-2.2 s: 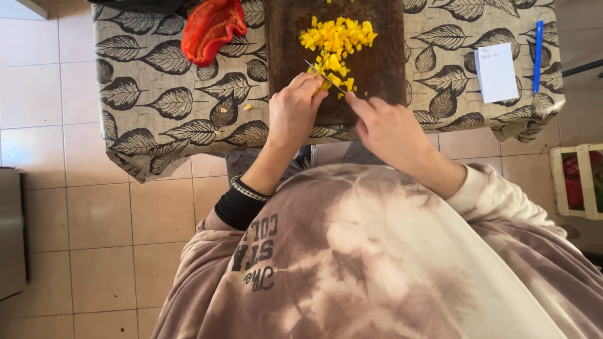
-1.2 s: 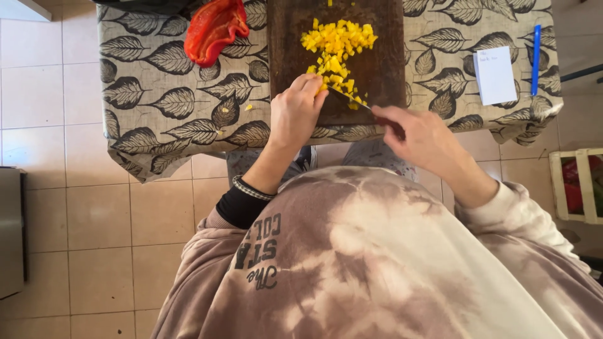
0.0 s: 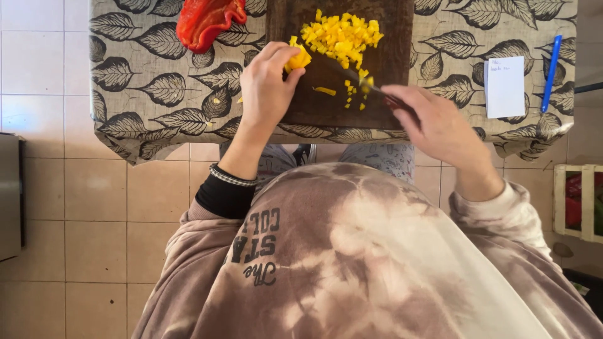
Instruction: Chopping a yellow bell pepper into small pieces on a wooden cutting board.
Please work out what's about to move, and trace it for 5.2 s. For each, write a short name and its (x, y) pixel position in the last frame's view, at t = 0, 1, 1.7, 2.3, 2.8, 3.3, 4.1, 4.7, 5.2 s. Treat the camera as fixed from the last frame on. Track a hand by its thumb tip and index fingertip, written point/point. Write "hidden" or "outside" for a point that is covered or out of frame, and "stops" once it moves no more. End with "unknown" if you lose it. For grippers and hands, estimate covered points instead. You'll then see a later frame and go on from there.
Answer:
small kitchen knife: (373, 89) (358, 90) (364, 91) (353, 90) (342, 86) (344, 92) (369, 112) (335, 67) (334, 70)
left hand: (303, 71)/(297, 50) (324, 90)/(321, 86) (325, 87)/(317, 85) (328, 82)/(318, 83) (324, 81)/(318, 81) (327, 80)/(319, 82) (279, 33)/(284, 28) (323, 76)/(315, 52) (321, 68)/(310, 63)
right hand: (398, 114)/(388, 91) (380, 128)/(367, 91) (389, 126)/(373, 90) (377, 126)/(359, 91) (363, 119)/(348, 86) (366, 126)/(352, 91) (404, 130)/(380, 111) (356, 104)/(344, 69) (354, 105)/(340, 71)

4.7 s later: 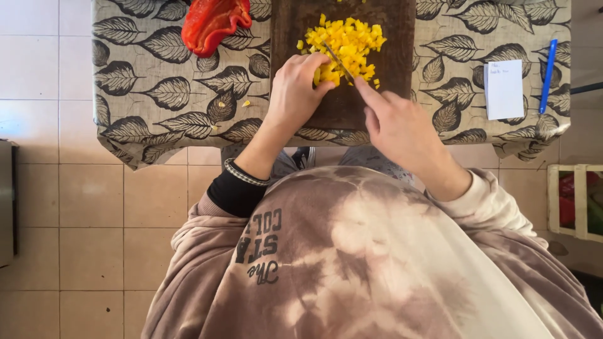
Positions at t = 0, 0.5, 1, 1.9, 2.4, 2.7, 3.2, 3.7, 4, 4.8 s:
small kitchen knife: (349, 75) (346, 79) (344, 78) (344, 80) (361, 81) (349, 81) (363, 89) (361, 85) (344, 80) (348, 77)
left hand: (334, 84)/(327, 61) (332, 76)/(321, 71) (331, 73)/(322, 68) (331, 77)/(322, 71) (328, 90)/(324, 62) (328, 82)/(325, 70) (330, 76)/(330, 68) (328, 86)/(323, 78) stops
right hand: (369, 112)/(358, 77) (366, 112)/(353, 79) (364, 111)/(352, 81) (365, 111)/(349, 81) (386, 116)/(371, 84) (372, 111)/(354, 82) (390, 116)/(369, 88) (385, 120)/(368, 87) (366, 110)/(351, 81) (370, 114)/(357, 79)

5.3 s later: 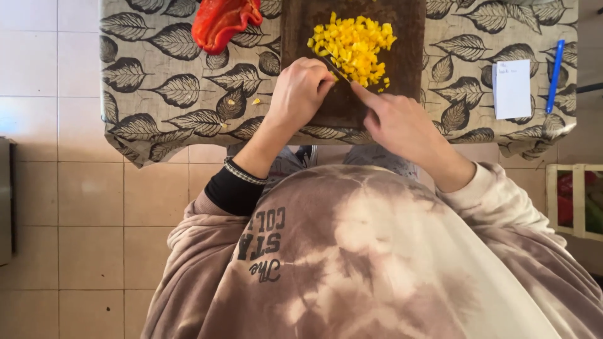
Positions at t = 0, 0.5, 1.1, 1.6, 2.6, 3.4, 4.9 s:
small kitchen knife: (347, 81) (358, 73) (371, 69) (374, 59) (401, 73) (398, 60) (346, 76)
left hand: (332, 83)/(327, 82) (330, 84)/(333, 75) (317, 70)/(320, 62) (342, 64)/(339, 54) (340, 55)/(348, 41) (338, 23)/(349, 10) (317, 56)/(315, 59)
right hand: (369, 115)/(356, 83) (381, 109)/(367, 74) (396, 100)/(379, 67) (399, 91)/(382, 60) (410, 93)/(399, 53) (409, 90)/(422, 70) (367, 96)/(349, 71)

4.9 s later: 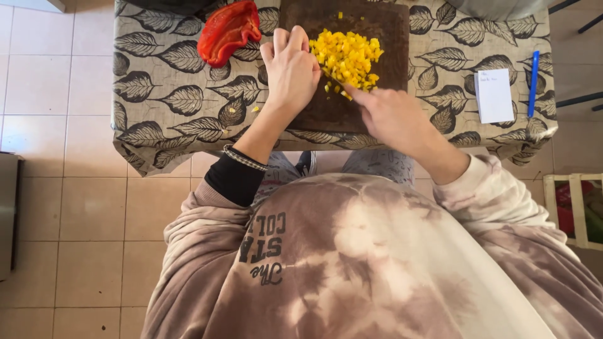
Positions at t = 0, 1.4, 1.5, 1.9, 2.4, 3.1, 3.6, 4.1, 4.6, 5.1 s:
small kitchen knife: (343, 87) (359, 66) (358, 62) (369, 76) (361, 85) (362, 78) (360, 93) (352, 94) (359, 85) (379, 90)
left hand: (315, 68)/(313, 71) (315, 49)/(312, 46) (317, 47)/(311, 44) (310, 47)/(304, 43) (303, 55)/(315, 33) (325, 74)/(323, 60) (332, 76)/(326, 73) (327, 76)/(323, 76) (329, 73)/(325, 73) (365, 96)/(366, 91)
right hand: (365, 105)/(346, 82) (385, 83)/(360, 65) (379, 81)/(355, 63) (397, 101)/(379, 78) (377, 106)/(368, 86) (387, 98)/(371, 75) (377, 118)/(370, 95) (367, 122)/(359, 94) (377, 109)/(363, 84) (381, 108)/(395, 95)

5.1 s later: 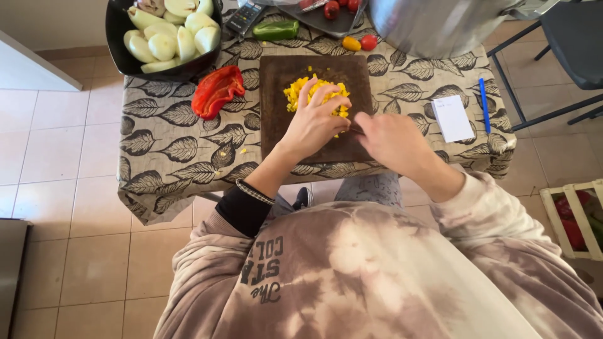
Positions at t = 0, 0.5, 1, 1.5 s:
small kitchen knife: (352, 125) (375, 122) (375, 118) (381, 112)
left hand: (343, 131)/(343, 127) (331, 135)/(334, 112) (288, 156)/(255, 125) (264, 128)/(274, 114)
right hand: (357, 139)/(367, 127) (379, 135)/(381, 120) (381, 134)/(387, 123) (389, 134)/(387, 132)

